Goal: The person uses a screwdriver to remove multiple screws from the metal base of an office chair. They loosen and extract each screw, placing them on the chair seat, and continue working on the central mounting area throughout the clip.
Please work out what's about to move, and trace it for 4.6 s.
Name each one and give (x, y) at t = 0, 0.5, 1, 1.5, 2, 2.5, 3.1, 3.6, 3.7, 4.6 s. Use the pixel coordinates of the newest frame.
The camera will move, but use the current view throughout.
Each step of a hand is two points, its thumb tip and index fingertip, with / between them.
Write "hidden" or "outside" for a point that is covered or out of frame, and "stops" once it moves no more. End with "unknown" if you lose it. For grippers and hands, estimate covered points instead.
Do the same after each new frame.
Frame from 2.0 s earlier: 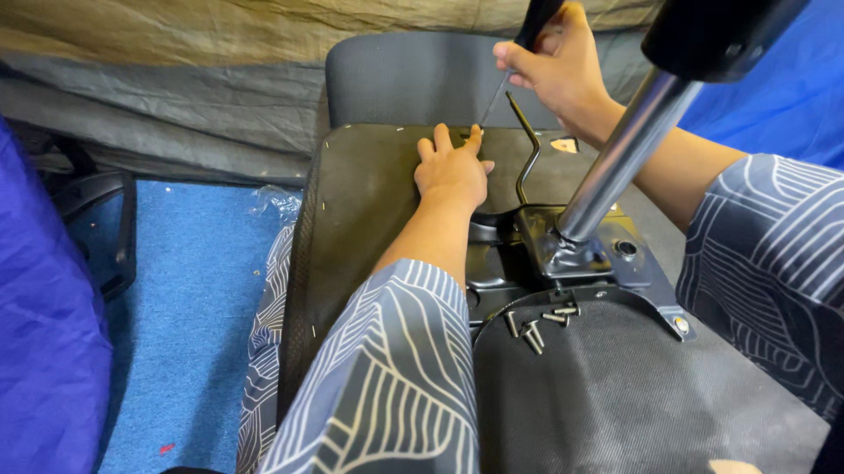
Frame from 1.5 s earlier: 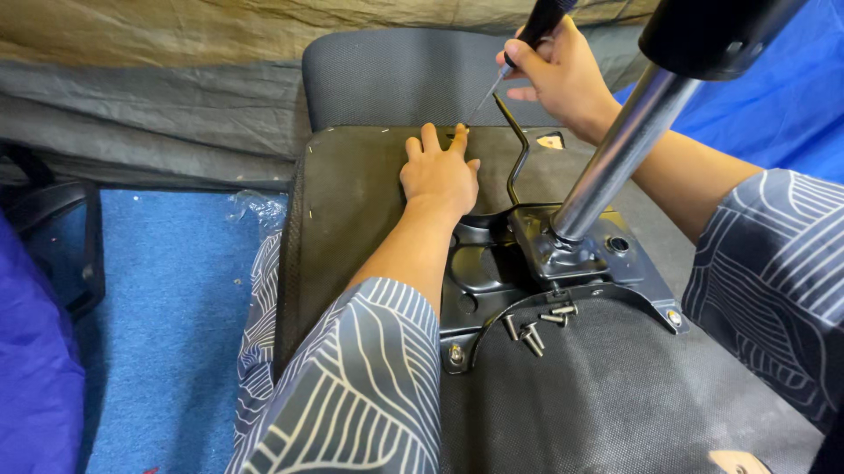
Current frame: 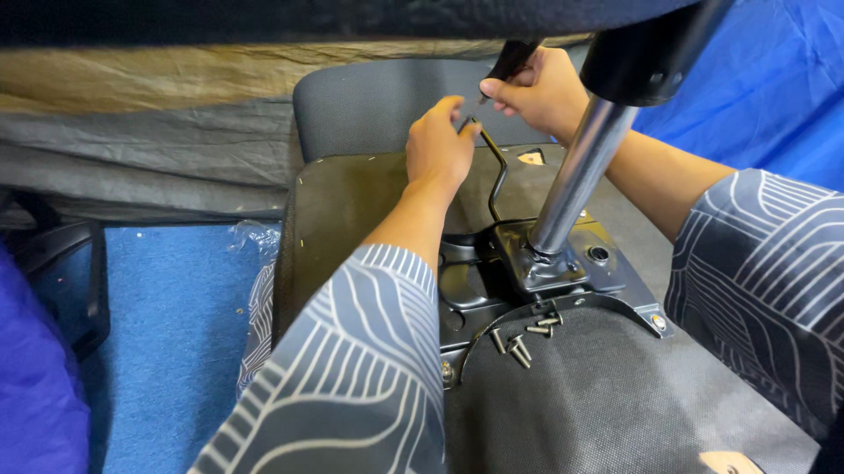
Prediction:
black-handled screwdriver: (505, 68) (482, 65) (488, 66) (472, 64) (475, 55) (475, 58) (508, 57) (482, 37) (489, 35) (478, 46)
left hand: (475, 129)/(458, 101) (469, 118)/(468, 117) (458, 124)/(471, 119) (471, 110)/(457, 105) (463, 113)/(465, 111) (517, 59)/(459, 28) (529, 58)/(490, 62) (513, 45)/(448, 19) (513, 43)/(465, 21) (523, 38)/(481, 54)
right hand: (487, 89)/(495, 80) (473, 84)/(481, 41) (474, 84)/(485, 52) (462, 95)/(478, 80) (464, 89)/(466, 60) (482, 65)/(475, 52) (495, 97)/(485, 64) (475, 97)/(478, 79) (468, 91)/(479, 65) (475, 88)/(487, 79)

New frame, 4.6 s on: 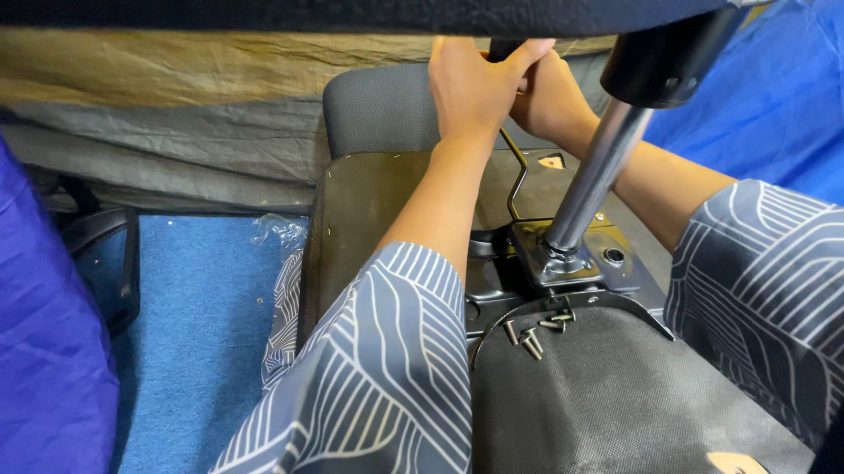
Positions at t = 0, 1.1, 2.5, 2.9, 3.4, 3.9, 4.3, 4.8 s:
black-handled screwdriver: (504, 49) (533, 91) (519, 57) (516, 48) (513, 66) (521, 57) (508, 58) (514, 51)
left hand: (549, 42)/(507, 57) (524, 56)/(517, 49) (538, 59)/(519, 44) (528, 58)/(510, 8) (558, 77)/(495, 34) (530, 67)/(517, 45) (538, 65)/(508, 30) (530, 60)/(520, 24)
right hand: (499, 90)/(511, 81) (506, 107)/(503, 71) (502, 105)/(507, 73) (500, 117)/(503, 75) (503, 114)/(496, 84) (506, 100)/(499, 74) (504, 109)/(498, 83) (509, 99)/(509, 85)

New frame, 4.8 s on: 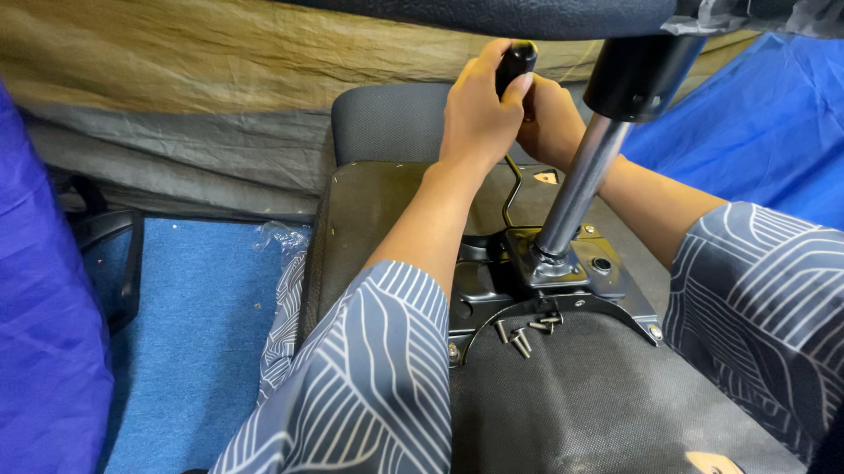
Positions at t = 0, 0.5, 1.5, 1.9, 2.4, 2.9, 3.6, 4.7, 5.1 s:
black-handled screwdriver: (512, 70) (519, 75) (538, 96) (541, 96) (542, 93) (512, 97) (520, 93) (534, 88) (517, 82)
left hand: (525, 78)/(516, 45) (535, 76)/(521, 42) (476, 192)/(465, 163) (477, 194)/(467, 171) (478, 192)/(467, 164) (477, 189)/(467, 166) (479, 192)/(469, 170) (478, 191)/(469, 166) (481, 174)/(465, 138)
right hand: (506, 114)/(506, 100) (494, 115)/(496, 88) (531, 103)/(556, 77) (529, 102)/(557, 76) (533, 101)/(556, 77) (509, 114)/(506, 92) (509, 108)/(531, 80) (519, 98)/(538, 84) (500, 96)/(524, 86)

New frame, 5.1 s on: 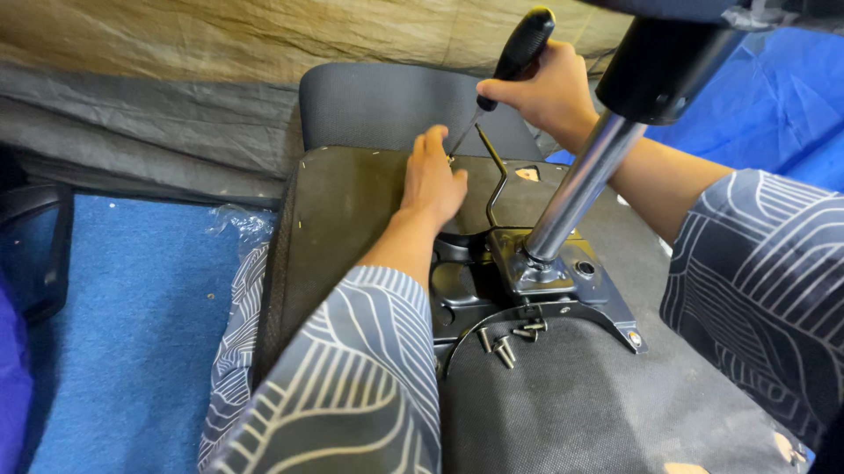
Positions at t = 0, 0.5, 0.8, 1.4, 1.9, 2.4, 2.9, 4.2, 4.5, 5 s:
black-handled screwdriver: (502, 76) (520, 75) (522, 73) (499, 73) (488, 69) (503, 76) (472, 68) (467, 77) (485, 75) (487, 68)
left hand: (460, 173)/(444, 133) (495, 117)/(482, 97) (488, 114)/(486, 99) (503, 127)/(478, 91) (491, 91)/(480, 63) (511, 104)/(494, 66) (466, 95)/(475, 45) (481, 112)/(465, 70) (478, 114)/(475, 55) (495, 115)/(483, 68)
right hand: (485, 91)/(510, 81) (491, 94)/(517, 104) (505, 94)/(562, 19) (517, 41)/(537, 0) (509, 52)/(525, 15) (504, 58)/(533, 14) (492, 43)/(496, 15) (465, 100)/(490, 34) (472, 95)/(496, 31) (476, 83)/(508, 51)

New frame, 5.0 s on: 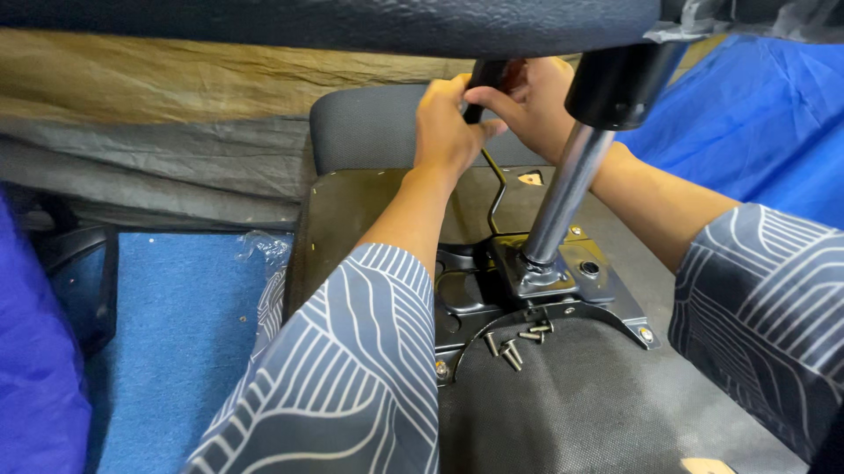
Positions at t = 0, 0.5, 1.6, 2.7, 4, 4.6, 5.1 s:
black-handled screwdriver: (483, 82) (474, 90) (481, 93) (483, 95) (487, 108) (486, 98) (491, 99)
left hand: (496, 125)/(480, 82) (467, 104)/(479, 74) (499, 125)/(477, 84) (497, 124)/(482, 92) (485, 133)/(485, 116) (512, 76)/(497, 65) (505, 80)/(508, 80)
right hand: (473, 97)/(501, 64) (489, 87)/(488, 70) (480, 81)/(493, 53) (476, 88)/(506, 42) (488, 124)/(489, 98) (479, 121)/(489, 112) (490, 131)/(486, 104)

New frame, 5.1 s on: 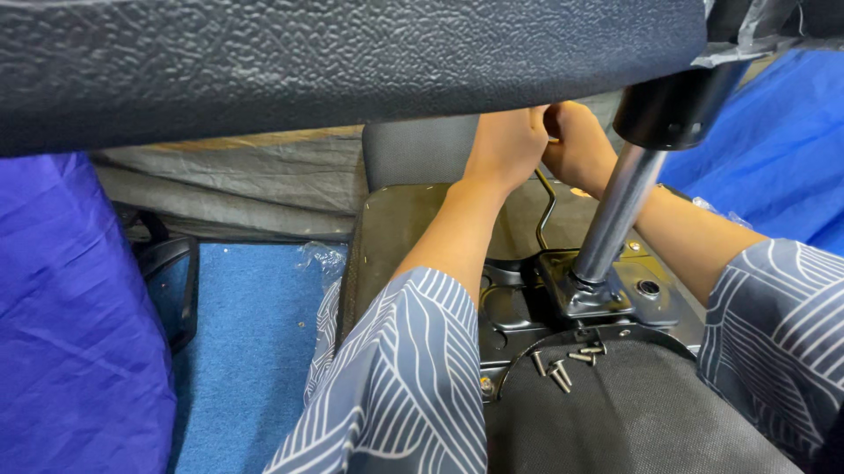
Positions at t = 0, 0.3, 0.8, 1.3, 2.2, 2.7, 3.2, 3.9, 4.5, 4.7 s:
black-handled screwdriver: (527, 112) (530, 112) hidden hidden (556, 97) (559, 118) (571, 122) (545, 127) (529, 118) (530, 113)
left hand: (541, 94)/(545, 93) (566, 99)/(552, 91) (532, 104)/(538, 101) (553, 92)/(554, 85) (591, 81)/(573, 69) (510, 114)/(511, 109) (509, 224)/(490, 188) unknown
right hand: (526, 144)/(522, 116) (520, 147)/(530, 139) (508, 143)/(506, 109) (528, 137)/(539, 113) (539, 140)/(546, 102) (551, 119)/(567, 108) (590, 101)/(577, 103) (549, 114)/(558, 101) (521, 125)/(527, 107) (518, 124)/(524, 105)

